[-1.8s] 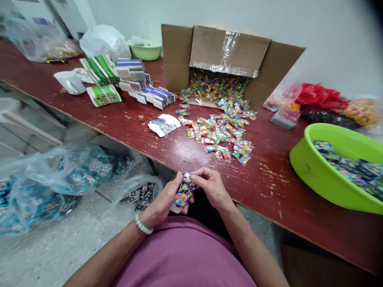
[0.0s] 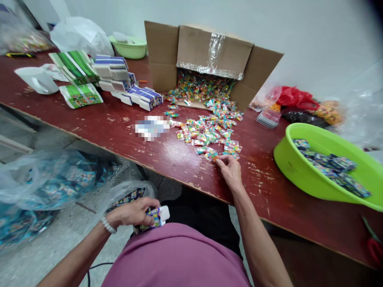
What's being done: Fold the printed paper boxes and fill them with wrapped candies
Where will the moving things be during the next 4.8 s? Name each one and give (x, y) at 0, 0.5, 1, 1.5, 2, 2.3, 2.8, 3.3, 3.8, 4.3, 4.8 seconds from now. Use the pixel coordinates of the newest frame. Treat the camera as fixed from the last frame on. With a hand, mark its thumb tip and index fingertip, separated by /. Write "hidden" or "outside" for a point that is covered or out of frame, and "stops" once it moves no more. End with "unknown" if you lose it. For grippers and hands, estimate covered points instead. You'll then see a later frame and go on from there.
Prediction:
printed purple paper box: (155, 218) (171, 204) (167, 206) (169, 209) (170, 207) (166, 208) (156, 205) hidden hidden hidden hidden
printed purple paper box: hidden hidden hidden hidden hidden hidden hidden (145, 129) (155, 126) (174, 199) (168, 196)
left hand: (155, 221)/(157, 213) (178, 207)/(180, 197) (168, 183)/(177, 186) (173, 182)/(181, 184) (169, 178)/(186, 179) (172, 183)/(183, 176) (157, 181)/(163, 180) (147, 142)/(140, 134) (156, 132)/(148, 127) (178, 209)/(186, 208) (184, 198)/(183, 197)
right hand: (217, 159)/(218, 159) (181, 195)/(177, 190) (179, 196)/(172, 196) (176, 193)/(176, 194) (175, 191)/(176, 194) (171, 202)/(172, 194) (154, 220)/(153, 186) (186, 174)/(184, 168) (186, 174)/(183, 170) (180, 179)/(176, 174) (177, 189)/(173, 183)

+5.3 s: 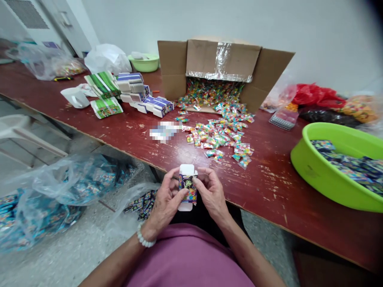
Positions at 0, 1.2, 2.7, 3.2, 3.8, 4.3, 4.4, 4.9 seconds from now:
printed purple paper box: (187, 188) (183, 200) (161, 219) (181, 199) (180, 200) (177, 206) (176, 204) (178, 206)
colorful wrapped candy: (218, 155) (218, 155) (219, 160) (195, 178) hidden hidden hidden hidden
left hand: (188, 189)/(179, 170) (183, 184)/(188, 186) (158, 224)/(162, 217) (186, 201)/(191, 189) (184, 185)/(192, 189) (179, 177)/(193, 184) (178, 177)/(193, 181) (180, 179)/(195, 188)
right hand: (194, 180)/(196, 171) (191, 184)/(192, 185) (221, 155)/(222, 157) (201, 174)/(202, 175) (194, 188)/(190, 189) (187, 192)/(184, 193) (186, 192)/(184, 196) (187, 191)/(182, 192)

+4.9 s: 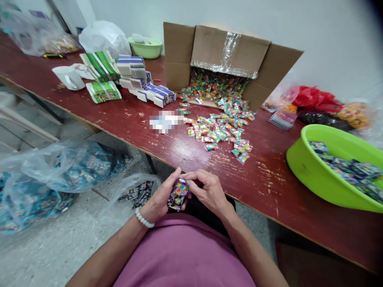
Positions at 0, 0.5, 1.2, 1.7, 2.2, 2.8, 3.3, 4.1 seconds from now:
printed purple paper box: (179, 194) (163, 183) hidden hidden hidden hidden hidden hidden
printed purple paper box: hidden hidden (167, 120) (173, 129) (183, 186) (183, 178) (188, 181) (180, 184)
left hand: (181, 169)/(195, 179) (162, 167)/(169, 166) (169, 129)/(162, 122) (169, 137)/(166, 129) (190, 194)/(195, 193) (195, 182)/(193, 180) (188, 177)/(186, 167) (180, 165)/(188, 174)
right hand: (188, 180)/(183, 181) (171, 202)/(183, 162) (203, 165)/(201, 162) (203, 164)/(202, 160) (191, 169)/(186, 164) (194, 170)/(190, 174) (195, 168)/(193, 167) (192, 169)/(189, 173)

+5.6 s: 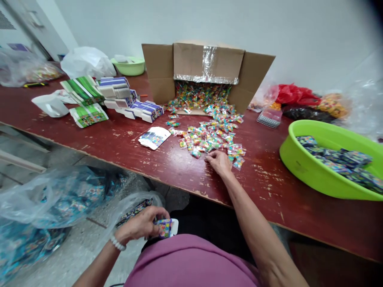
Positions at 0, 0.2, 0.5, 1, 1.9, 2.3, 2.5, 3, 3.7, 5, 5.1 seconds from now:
printed purple paper box: (165, 228) (163, 218) (161, 206) (172, 206) (175, 215) (175, 209) (174, 209) (175, 209) (176, 210) stops
green and white wrapped candy: (196, 153) (196, 153) (194, 156) (190, 187) (191, 191) (190, 192) (189, 191) (188, 191) (190, 191) stops
right hand: (207, 156)/(209, 157) (201, 153)/(201, 152) (193, 159)/(194, 157) (193, 185)/(194, 178) (198, 189)/(200, 181) (195, 188)/(198, 182) (194, 188)/(197, 181) (190, 200)/(193, 185) (190, 200)/(193, 187) (196, 192)/(195, 190) (196, 192)/(195, 191)

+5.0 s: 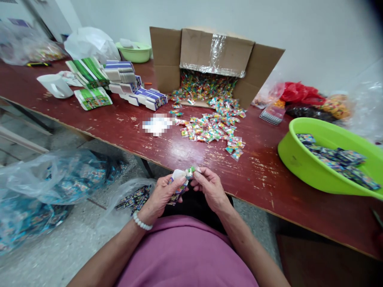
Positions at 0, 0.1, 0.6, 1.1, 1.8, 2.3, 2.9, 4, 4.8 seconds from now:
printed purple paper box: (177, 189) (176, 189) (176, 189) (176, 190) (176, 194) (176, 193) (176, 193) (184, 195) (182, 197)
green and white wrapped candy: (190, 173) (191, 172) (189, 171) (191, 173) (192, 176) (192, 176) (192, 176) (188, 182) hidden
left hand: (187, 178)/(187, 180) (186, 177)/(186, 179) (186, 176)/(186, 179) (187, 177)/(186, 182) (188, 181)/(188, 188) (186, 181)/(187, 189) (186, 180)/(187, 185) (187, 175)/(196, 183) (184, 173)/(194, 178)
right hand: (194, 174)/(193, 173) (194, 173)/(193, 174) (193, 174)/(192, 175) (192, 177)/(191, 179) (193, 180)/(192, 186) (191, 181)/(190, 185) (194, 179)/(191, 182) (193, 179)/(192, 172) (191, 184)/(188, 185)

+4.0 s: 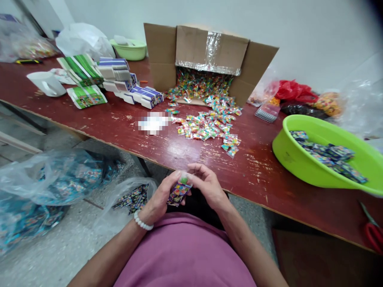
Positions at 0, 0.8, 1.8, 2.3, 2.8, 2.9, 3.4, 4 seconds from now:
printed purple paper box: hidden hidden hidden (151, 121) (156, 121) (160, 122) (185, 185) (192, 173)
left hand: (182, 172)/(191, 179) (179, 170)/(189, 175) (175, 169)/(182, 163) (159, 134)/(155, 127) (158, 125)/(152, 122) (161, 128)/(156, 127) (192, 193)/(198, 195) (195, 179)/(193, 172)
right hand: (188, 176)/(187, 169) (186, 181)/(183, 182) (172, 202)/(174, 169) unknown

